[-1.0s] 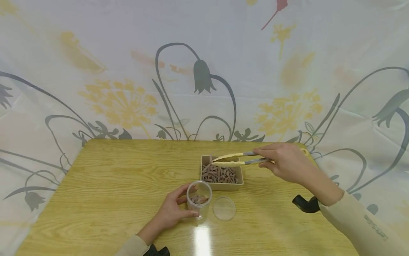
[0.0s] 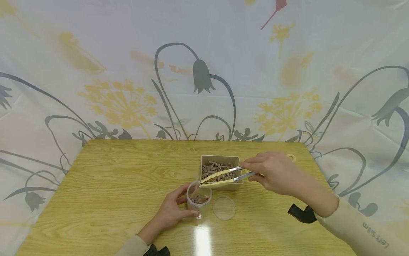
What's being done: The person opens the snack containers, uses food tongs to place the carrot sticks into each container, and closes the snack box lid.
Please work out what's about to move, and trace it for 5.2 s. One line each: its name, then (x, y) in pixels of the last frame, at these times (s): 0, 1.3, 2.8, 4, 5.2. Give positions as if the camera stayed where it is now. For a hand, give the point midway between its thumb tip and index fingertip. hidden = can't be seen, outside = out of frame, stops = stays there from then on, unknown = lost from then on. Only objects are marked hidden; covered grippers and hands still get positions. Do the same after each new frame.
yellow-tipped metal food tongs: (237, 174) (229, 176) (223, 178) (246, 160) (247, 168)
right hand: (245, 172) (237, 170) (230, 171) (254, 159) (254, 168)

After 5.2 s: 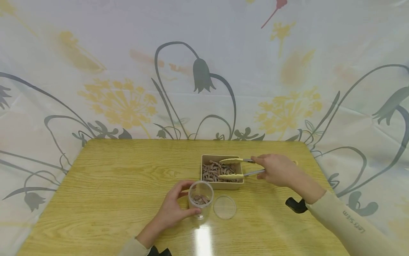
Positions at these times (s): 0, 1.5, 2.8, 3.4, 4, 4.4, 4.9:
small bunch of brownish carrot sticks: hidden hidden hidden (218, 170) (220, 167) (219, 164) (211, 165)

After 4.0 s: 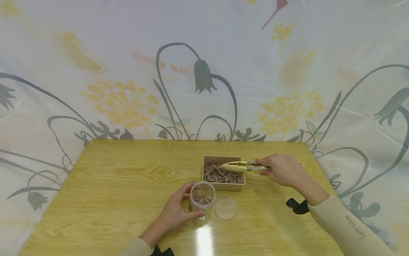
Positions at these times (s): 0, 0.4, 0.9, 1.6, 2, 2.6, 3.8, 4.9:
yellow-tipped metal food tongs: (251, 166) (252, 163) (248, 164) (235, 182) (231, 183) (236, 176) (248, 163) (245, 168)
small bunch of brownish carrot sticks: (221, 168) (220, 164) (211, 165) (200, 193) (198, 195) hidden hidden hidden
right hand: (258, 168) (259, 165) (258, 165) (244, 181) (242, 181) (247, 174) (255, 165) (252, 171)

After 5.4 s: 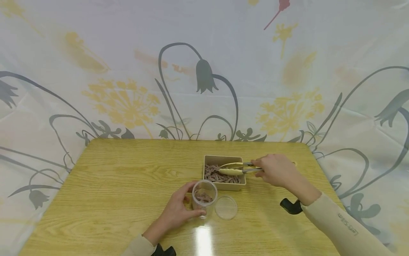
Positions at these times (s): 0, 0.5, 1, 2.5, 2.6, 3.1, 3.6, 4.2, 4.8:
yellow-tipped metal food tongs: (247, 167) (249, 166) (249, 166) (250, 164) (249, 166) (242, 175) (240, 178) (235, 177) (231, 178)
small bunch of brownish carrot sticks: (217, 170) (217, 167) (217, 168) (211, 168) (209, 170) (202, 186) (200, 190) (199, 191) (198, 193)
right hand: (254, 169) (257, 168) (257, 168) (260, 165) (259, 167) (253, 176) (250, 177) (244, 176) (241, 176)

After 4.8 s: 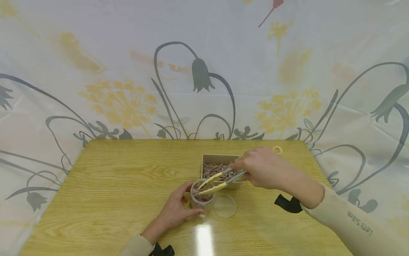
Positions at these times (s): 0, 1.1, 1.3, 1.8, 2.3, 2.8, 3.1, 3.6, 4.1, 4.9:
yellow-tipped metal food tongs: (229, 176) (238, 167) (242, 163) (251, 160) (251, 163) (247, 165) (248, 164) (249, 163) (249, 159) (253, 154)
curved brownish carrot stick: hidden hidden hidden hidden hidden hidden (221, 171) (217, 170) (215, 164) (215, 156)
right hand: (238, 174) (248, 166) (252, 162) (260, 160) (260, 164) (256, 164) (256, 164) (258, 164) (258, 159) (262, 155)

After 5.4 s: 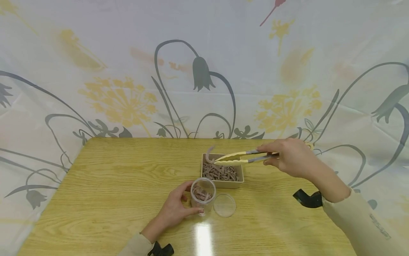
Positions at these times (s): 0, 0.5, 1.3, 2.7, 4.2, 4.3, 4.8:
yellow-tipped metal food tongs: (251, 156) (244, 170) (238, 174) (245, 163) stops
curved brownish carrot stick: (209, 159) (200, 177) (198, 184) (202, 194) stops
right hand: (261, 157) (254, 169) (249, 173) (255, 164) (251, 166) stops

